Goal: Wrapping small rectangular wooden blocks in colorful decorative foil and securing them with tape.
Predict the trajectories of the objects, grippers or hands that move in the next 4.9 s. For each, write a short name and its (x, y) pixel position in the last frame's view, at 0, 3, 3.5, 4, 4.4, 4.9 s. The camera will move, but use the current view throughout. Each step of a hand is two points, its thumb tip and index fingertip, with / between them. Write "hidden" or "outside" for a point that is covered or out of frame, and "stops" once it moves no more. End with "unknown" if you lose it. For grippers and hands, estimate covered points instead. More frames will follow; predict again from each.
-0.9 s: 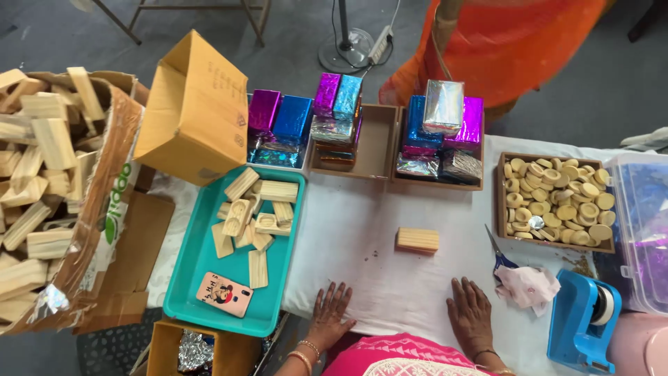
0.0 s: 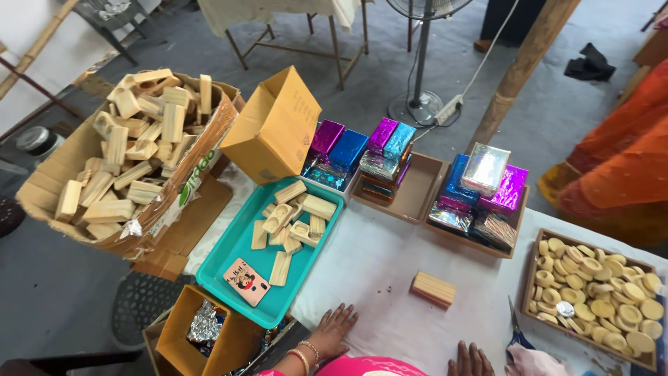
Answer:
small brown cardboard box: (273, 125) (290, 104) (290, 102) (293, 98) (294, 94) (300, 97)
left hand: (348, 350)/(357, 313) (285, 139)/(288, 135) (292, 137)/(287, 136) (300, 145)/(289, 129) (300, 150)/(295, 132) (238, 139)/(235, 119)

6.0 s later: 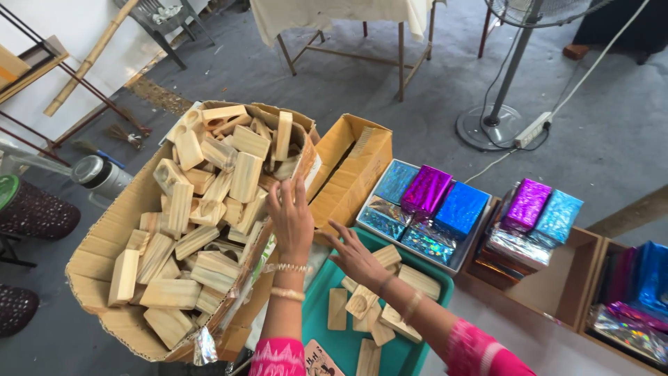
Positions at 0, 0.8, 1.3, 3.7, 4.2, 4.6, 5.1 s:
left hand: (301, 204)/(299, 180) outside outside outside outside outside outside
right hand: (334, 260)/(323, 237) outside outside outside outside outside outside

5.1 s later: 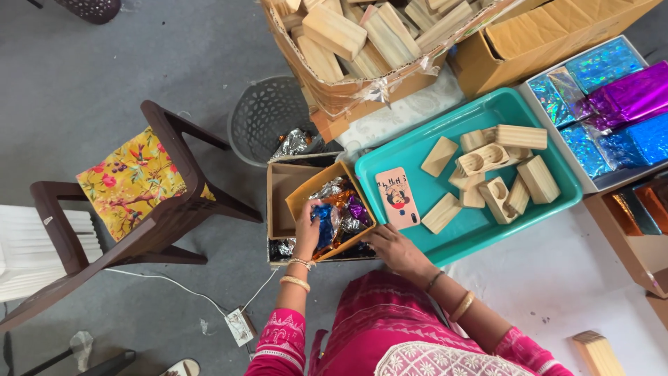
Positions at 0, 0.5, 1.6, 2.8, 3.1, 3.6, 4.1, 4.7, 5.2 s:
blue and silver foil sheet: (325, 222) (327, 226) (361, 201) (488, 268) (496, 275) (497, 294) (493, 286) (550, 351) outside
left hand: (319, 217)/(318, 203) (313, 217)/(314, 209) (360, 232)/(346, 214) (352, 223)/(348, 221) (350, 229)/(359, 215) (362, 226)/(363, 214) (356, 194)/(358, 194) (568, 321)/(586, 319) (592, 369)/(600, 367)
right hand: (374, 249)/(364, 239) (357, 238)/(355, 234) (395, 212)/(387, 207) (526, 289)/(519, 278) (536, 297)/(530, 288) (537, 314)/(531, 305) (531, 311)/(522, 304) (587, 375)/(594, 368) outside

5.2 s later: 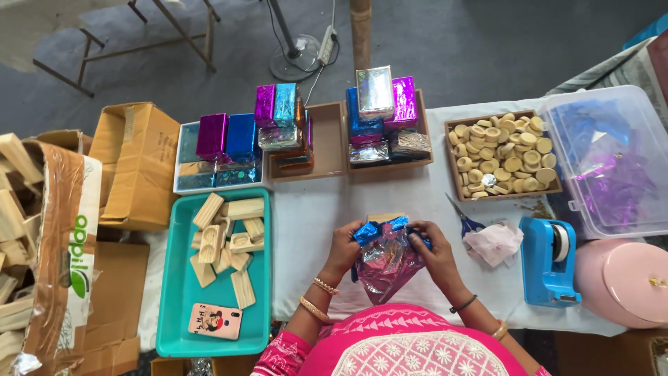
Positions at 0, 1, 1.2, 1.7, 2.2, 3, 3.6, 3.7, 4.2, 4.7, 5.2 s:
blue and silver foil sheet: (386, 258) (401, 260) (406, 262) (405, 263) (403, 265) (391, 266) (395, 259) (392, 258) (395, 249) (392, 239) (391, 227)
left hand: (371, 240)/(371, 234) (375, 245)/(377, 230) (402, 260)/(397, 217) (402, 246)/(392, 229) (375, 226)/(368, 225) (383, 223)/(377, 221) (375, 228)/(375, 224) (368, 223)/(367, 223) (370, 240)/(371, 226) (368, 247)/(370, 225) (368, 240)/(367, 221)
right hand: (415, 235)/(411, 227) (419, 225)/(418, 228) (414, 229)/(418, 229) (412, 232)/(415, 238) (414, 233)/(415, 239) (401, 234)/(406, 213) (404, 215)/(404, 214) (408, 213)/(409, 213) (411, 203)/(412, 204) (413, 199)/(418, 196) (379, 273)/(380, 253)

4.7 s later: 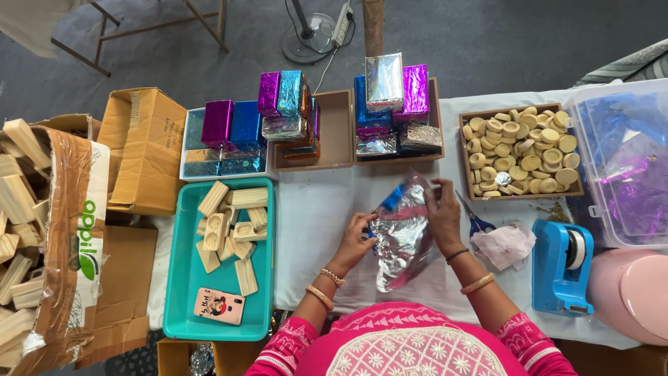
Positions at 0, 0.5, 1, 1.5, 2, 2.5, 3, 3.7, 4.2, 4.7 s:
blue and silver foil sheet: (402, 232) (400, 220) (405, 203) (396, 214) (390, 258) (416, 265) (416, 265) (403, 260) (408, 257) (409, 257)
left hand: (377, 239)/(379, 217) (377, 232)/(377, 212) (384, 226)/(380, 213) (397, 243)/(387, 230) (379, 222)/(376, 225) (383, 222)/(389, 232) (397, 237)/(394, 240) (390, 230)/(391, 213) (379, 222)/(379, 222) (379, 224)/(377, 214)
right hand: (426, 191)/(431, 188) (386, 266)/(388, 246) (383, 250)/(394, 234) (406, 237)/(403, 231) (414, 229)/(414, 228) (415, 227)/(417, 226) (416, 227)/(419, 224) (414, 226)/(413, 226) (433, 213)/(430, 215) (441, 208)/(437, 216)

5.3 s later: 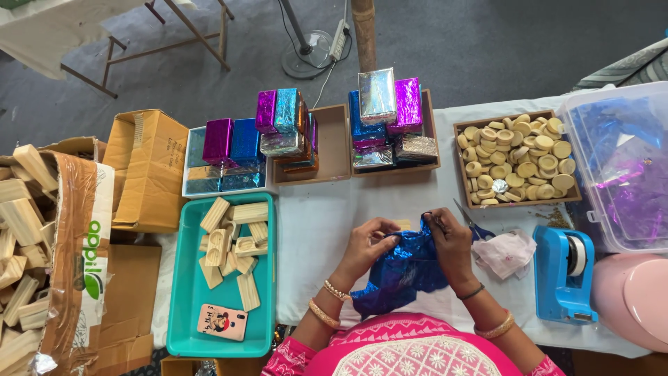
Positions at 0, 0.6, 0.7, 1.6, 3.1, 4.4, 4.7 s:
blue and silver foil sheet: (407, 266) (410, 261) (408, 261) (401, 255) (392, 259) (371, 267) (356, 269)
left hand: (395, 238)/(394, 232) (384, 236)/(378, 235) (380, 236)/(372, 234) (384, 230)/(379, 212) (393, 233)/(393, 233) (375, 243)/(374, 238) (373, 244)/(371, 239)
right hand: (427, 214)/(431, 217) (443, 210)/(440, 215) (441, 207)/(435, 213) (420, 207)/(420, 212) (403, 233)/(406, 231) (524, 193)/(531, 191) (508, 199)/(503, 190)

